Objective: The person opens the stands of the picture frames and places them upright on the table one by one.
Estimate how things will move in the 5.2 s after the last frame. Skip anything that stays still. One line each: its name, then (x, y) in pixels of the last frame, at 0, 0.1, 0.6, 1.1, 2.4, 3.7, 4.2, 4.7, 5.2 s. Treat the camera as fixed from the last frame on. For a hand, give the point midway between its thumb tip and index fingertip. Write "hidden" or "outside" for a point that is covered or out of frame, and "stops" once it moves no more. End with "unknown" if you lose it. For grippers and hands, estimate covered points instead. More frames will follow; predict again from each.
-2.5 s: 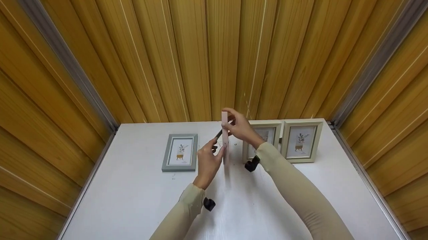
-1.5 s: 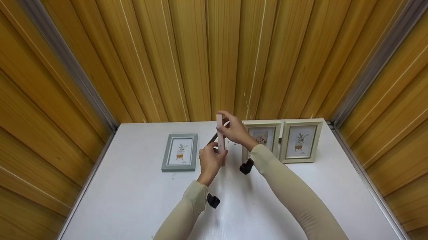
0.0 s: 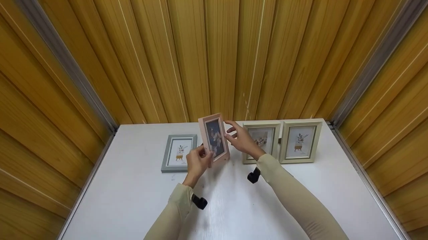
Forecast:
left hand: (215, 152) (214, 152) (210, 155) (205, 153) (203, 144) (207, 142) stops
right hand: (228, 131) (229, 132) (231, 134) (233, 137) (233, 140) (236, 144) stops

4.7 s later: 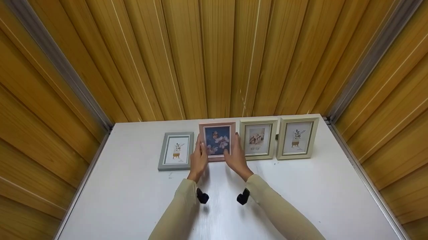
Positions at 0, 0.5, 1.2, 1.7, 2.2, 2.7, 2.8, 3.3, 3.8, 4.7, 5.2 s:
left hand: (205, 140) (205, 141) (202, 142) (196, 146) (188, 148) (176, 146) (173, 145) (166, 147) (165, 149) (170, 154) (169, 156)
right hand: (234, 142) (234, 142) (236, 141) (234, 142) (222, 146) (200, 153) (196, 154) (187, 156) (183, 156) (188, 156) (187, 158)

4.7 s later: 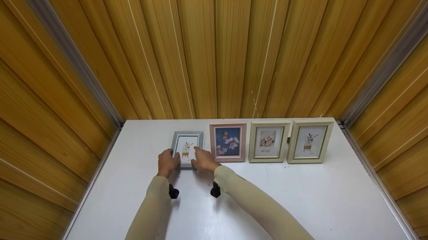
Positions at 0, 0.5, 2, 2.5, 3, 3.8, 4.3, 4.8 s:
blue-gray picture frame: (187, 149) (186, 150) (185, 164) (185, 164) (185, 163) (182, 150) stops
left hand: (179, 153) (178, 155) (174, 166) (174, 165) (174, 164) (171, 151) stops
right hand: (197, 155) (196, 157) (202, 168) (202, 167) (202, 167) (201, 151) stops

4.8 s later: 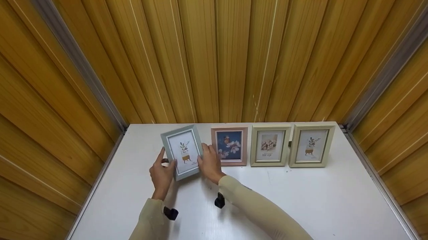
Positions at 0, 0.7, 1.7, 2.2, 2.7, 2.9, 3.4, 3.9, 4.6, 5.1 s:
blue-gray picture frame: (185, 152) (184, 153) (186, 157) (186, 155) (187, 149) (188, 147) (190, 143) (192, 142) (194, 144) (195, 144)
left hand: (172, 156) (175, 161) (182, 168) (182, 166) (185, 159) (186, 157) (191, 154) (194, 152) (198, 153) (201, 153)
right hand: (203, 152) (201, 153) (200, 156) (201, 151) (193, 134) (188, 131) (181, 131) (182, 130) (188, 128) (192, 127)

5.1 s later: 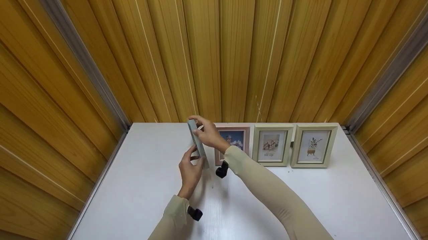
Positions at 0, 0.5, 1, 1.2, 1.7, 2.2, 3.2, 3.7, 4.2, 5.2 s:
left hand: (203, 152) (204, 153) (207, 157) (207, 157) (202, 159) (192, 159) (189, 160) (190, 154) (199, 150) (204, 153)

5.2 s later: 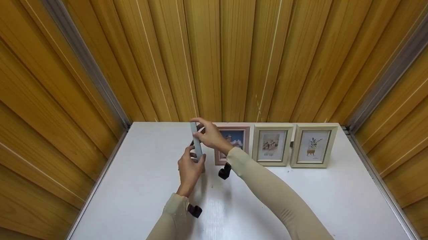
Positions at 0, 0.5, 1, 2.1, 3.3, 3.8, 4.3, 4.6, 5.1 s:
blue-gray picture frame: (198, 145) (197, 146) (195, 146) (186, 144) (186, 147) (187, 148) (187, 145) (187, 142) (189, 140)
left hand: (204, 152) (203, 153) (201, 153) (186, 154) (176, 157) (175, 158) (174, 154) (174, 149) (177, 144)
right hand: (195, 130) (194, 130) (193, 130) (202, 138) (205, 141) stops

